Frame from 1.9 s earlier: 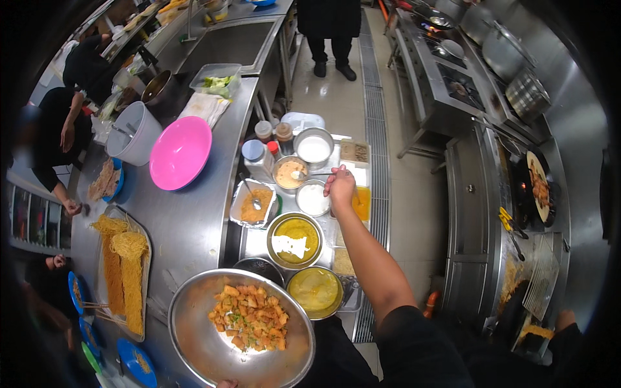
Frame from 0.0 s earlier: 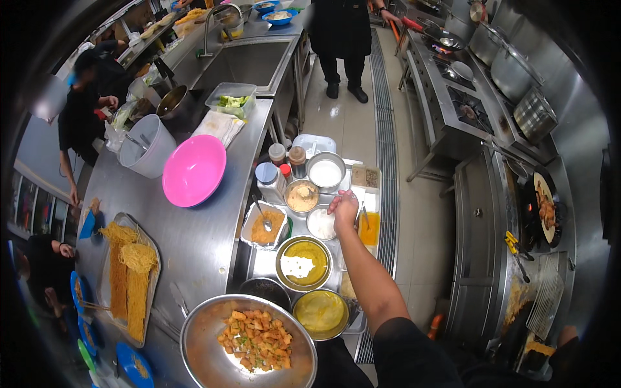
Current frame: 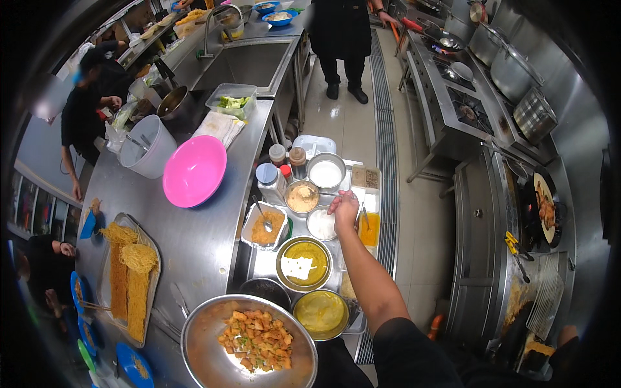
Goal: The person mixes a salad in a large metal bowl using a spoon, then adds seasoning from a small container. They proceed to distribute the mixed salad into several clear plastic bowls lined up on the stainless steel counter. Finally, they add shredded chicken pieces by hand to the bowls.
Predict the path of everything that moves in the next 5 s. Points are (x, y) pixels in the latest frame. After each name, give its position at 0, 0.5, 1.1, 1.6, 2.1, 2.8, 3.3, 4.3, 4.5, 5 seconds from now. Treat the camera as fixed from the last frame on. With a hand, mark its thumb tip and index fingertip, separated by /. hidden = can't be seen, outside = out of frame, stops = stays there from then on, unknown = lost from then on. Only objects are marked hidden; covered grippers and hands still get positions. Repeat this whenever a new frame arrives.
large metal mixing bowl with croutons: (248, 347) (248, 337) (243, 308) (243, 296) (252, 270) (249, 284) (253, 280) (259, 314) (260, 313) (262, 305)
small metal seasoning spoon: (321, 197) (321, 197) (335, 173) (349, 179) (341, 187) (329, 192) (331, 182) (317, 200) (319, 198) (324, 199)
left hand: outside outside/(238, 385) (235, 367)/(217, 344) (241, 349)/(240, 336) (258, 322)/(253, 307) (254, 336)/(246, 317) (255, 329)/(247, 313) (260, 363)/(255, 348) (261, 363)/(255, 348) (260, 355)/(254, 342)
right hand: (349, 189)/(340, 192) (352, 185)/(341, 189) (371, 169)/(356, 172) (378, 174)/(364, 179) (375, 181)/(361, 185) (359, 182)/(346, 186) (367, 176)/(353, 180) (342, 189)/(333, 194) (344, 190)/(334, 196) (353, 187)/(342, 191)

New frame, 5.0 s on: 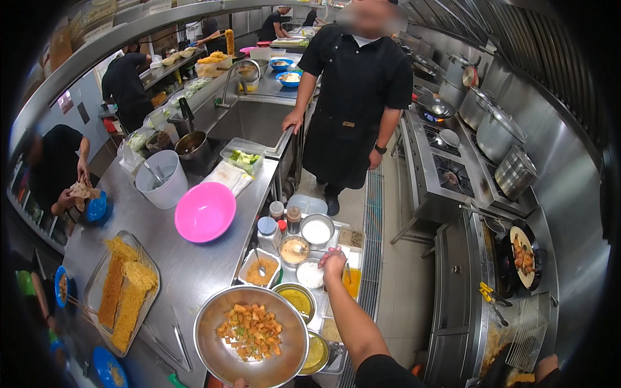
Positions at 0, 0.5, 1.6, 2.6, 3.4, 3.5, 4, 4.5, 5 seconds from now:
large metal mixing bowl with croutons: (251, 337) (260, 308) outside hidden hidden hidden hidden hidden hidden
small metal seasoning spoon: (313, 254) (328, 261) hidden hidden hidden hidden hidden hidden hidden
metal tongs: (176, 347) (176, 347) (160, 345) hidden (81, 336) (80, 314) hidden hidden hidden
black-handled scissors: hidden hidden hidden hidden (99, 346) (95, 329) hidden hidden hidden
left hand: (244, 380)/(239, 368) (251, 349)/(253, 340) unknown
right hand: (340, 245)/(329, 248) (354, 248)/(341, 254) (166, 348)/(181, 313) unknown

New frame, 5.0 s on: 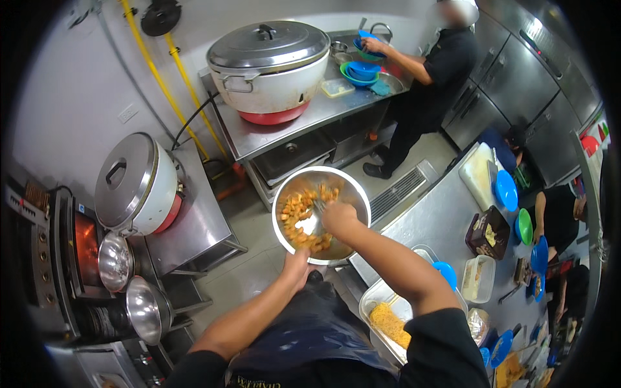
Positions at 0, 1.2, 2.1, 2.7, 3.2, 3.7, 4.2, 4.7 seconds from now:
large metal mixing bowl with croutons: (321, 215) (390, 143) (455, 127) (499, 133) (514, 146) (518, 157) (522, 159) (523, 161)
metal tongs: (322, 208) (384, 151) (450, 133) (499, 143) (511, 155) (515, 164) (516, 158) (518, 167)
left hand: (309, 249)/(309, 234) (364, 152)/(370, 153) (443, 124)/(444, 128) (484, 126)/(485, 132) (506, 140)/(507, 145) (510, 146)/(510, 153) stops
right hand: (328, 223)/(332, 215) (380, 158)/(387, 161) (451, 133)/(454, 139) (494, 140)/(497, 146) (513, 156)/(513, 161) (516, 163)/(516, 169) (514, 154)/(513, 159) (513, 160)/(514, 167)

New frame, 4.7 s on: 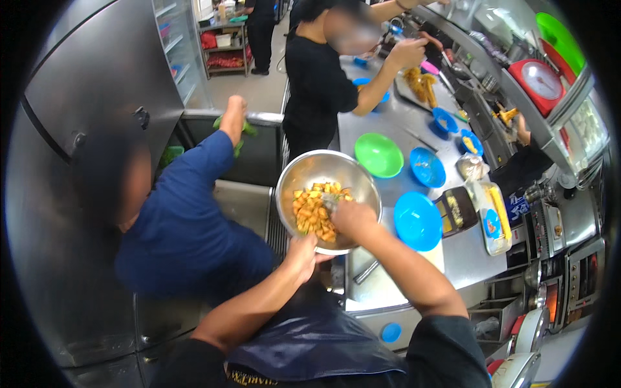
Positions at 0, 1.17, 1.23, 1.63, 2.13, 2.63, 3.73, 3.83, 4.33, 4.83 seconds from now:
large metal mixing bowl with croutons: (328, 202) (318, 216) (309, 220) (274, 200) (234, 174) (238, 114) (259, 53) (256, 54) (270, 41) (289, 32)
metal tongs: (333, 206) (316, 229) (314, 230) (264, 199) (243, 166) (244, 93) (265, 38) (269, 34) (278, 28) (298, 25)
left hand: (313, 241)/(316, 230) (310, 240)/(313, 229) (291, 255)/(296, 244) (256, 233)/(261, 224) (221, 199)/(225, 195) (231, 126)/(232, 125) (252, 56)/(255, 59) (249, 56)/(251, 59) (261, 41)/(263, 44) (279, 29)/(282, 33)
right hand: (341, 225)/(346, 217) (327, 226)/(335, 225) (324, 235)/(330, 233) (265, 212)/(276, 210) (250, 170)/(259, 172) (243, 95)/(256, 96) (264, 38)/(272, 42) (266, 34)/(275, 39) (276, 26)/(283, 31) (295, 23)/(301, 28)

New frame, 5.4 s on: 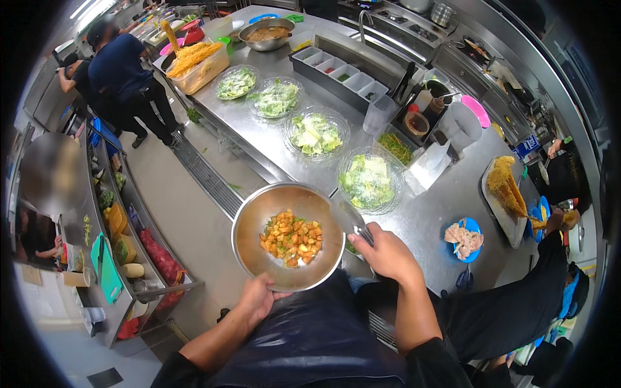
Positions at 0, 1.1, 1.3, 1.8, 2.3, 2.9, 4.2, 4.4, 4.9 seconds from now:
large metal mixing bowl with croutons: (288, 237) (415, 243) (420, 233) stops
metal tongs: (359, 228) (433, 269) (434, 270) (438, 238) (454, 128) hidden hidden hidden hidden
left hand: (275, 270)/(278, 257) (389, 245)/(392, 245) (388, 230)/(386, 223) (421, 239)/(435, 227) (414, 162)/(423, 140) (322, 174)/(332, 162) (397, 240)/(397, 241) (400, 234)/(405, 234) (402, 236)/(406, 238)
right hand: (355, 234)/(373, 233) (435, 263)/(424, 276) (447, 259)/(431, 261) (462, 240)/(452, 231) (469, 120)/(458, 123) (403, 244)/(416, 233) (433, 249)/(438, 240) (429, 255)/(434, 243) (406, 265)/(409, 260)

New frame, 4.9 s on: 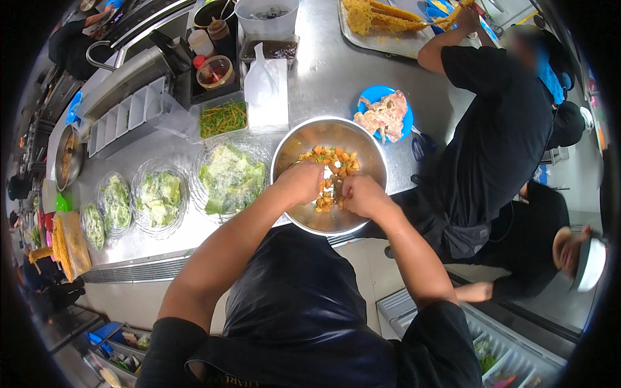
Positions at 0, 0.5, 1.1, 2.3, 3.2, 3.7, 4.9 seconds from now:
handful of croutons: (321, 184) (324, 171) (207, 179) (225, 159) (205, 184) (204, 176) (204, 176)
handful of croutons: (342, 196) (358, 183) (251, 170) (251, 168) (246, 197) (219, 181) (219, 181)
left hand: (314, 185)/(320, 181) (331, 184)/(322, 175) (216, 184)/(212, 180) (225, 168)/(220, 165) (209, 191)/(208, 180) (202, 203)/(200, 192) (312, 191)/(316, 185)
right hand: (348, 201)/(346, 192) (367, 169)/(356, 171) (239, 172)/(244, 170) (250, 172)/(256, 167) (250, 204)/(251, 193) (220, 203)/(218, 184) (354, 190)/(350, 186)

